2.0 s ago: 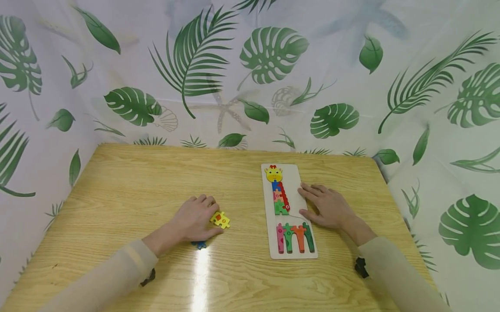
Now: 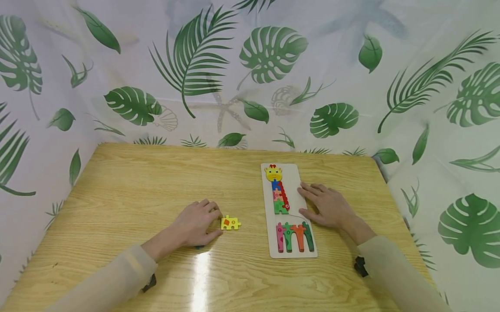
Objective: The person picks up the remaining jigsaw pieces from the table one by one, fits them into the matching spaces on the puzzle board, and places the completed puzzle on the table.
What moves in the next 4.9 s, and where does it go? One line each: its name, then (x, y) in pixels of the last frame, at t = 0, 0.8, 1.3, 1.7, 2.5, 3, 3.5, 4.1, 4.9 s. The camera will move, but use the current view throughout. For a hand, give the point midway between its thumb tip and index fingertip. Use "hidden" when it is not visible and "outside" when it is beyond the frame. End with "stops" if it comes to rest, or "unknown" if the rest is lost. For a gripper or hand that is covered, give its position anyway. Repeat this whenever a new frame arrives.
yellow jigsaw piece with red spot: (230, 223) (230, 223) (234, 225) (242, 226) (259, 224) (269, 221) (276, 219) (284, 218) (284, 218)
left hand: (233, 219) (233, 219) (237, 221) (243, 222) (259, 219) (268, 217) (275, 214) (281, 213) (281, 214)

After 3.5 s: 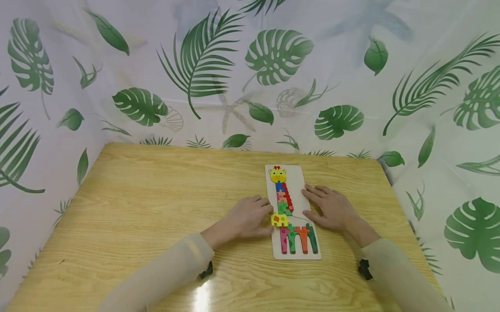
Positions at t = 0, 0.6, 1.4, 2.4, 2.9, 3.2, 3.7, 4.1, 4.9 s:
left hand: (279, 215) (285, 215) (285, 215) (284, 214) (284, 214) (284, 214) (284, 214) (279, 217) (265, 217)

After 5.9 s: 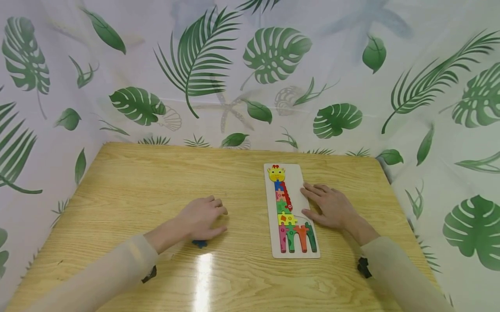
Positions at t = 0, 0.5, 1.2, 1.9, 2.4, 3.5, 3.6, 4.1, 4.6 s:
blue jigsaw piece: (200, 243) (200, 243) (201, 239) (201, 239) (203, 239) (208, 238) stops
left hand: (237, 216) (224, 222) (219, 232) (217, 233) (219, 233) stops

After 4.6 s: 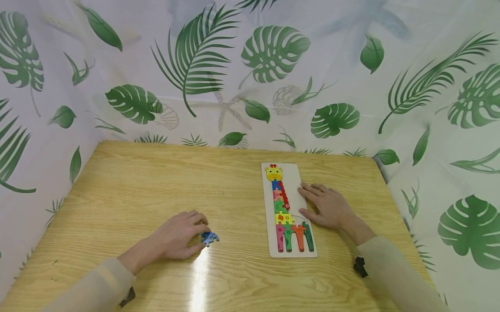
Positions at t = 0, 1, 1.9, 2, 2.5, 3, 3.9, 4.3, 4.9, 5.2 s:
blue jigsaw piece: (209, 237) (209, 238) (220, 239) (222, 239) (233, 237) (243, 230) (263, 226) (268, 223) (276, 222) (282, 220)
left hand: (219, 231) (216, 230) (226, 232) (228, 232) (238, 228) (246, 223) (265, 218) (270, 217) (277, 214) (282, 213)

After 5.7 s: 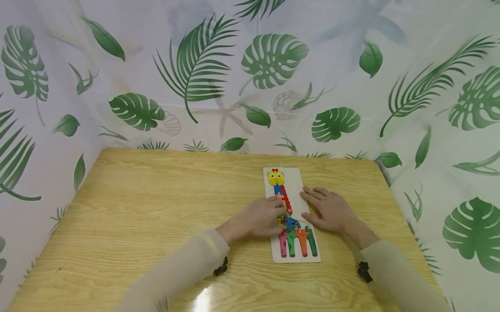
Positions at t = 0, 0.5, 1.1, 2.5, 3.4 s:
blue jigsaw piece: (291, 224) (297, 224) (300, 224) stops

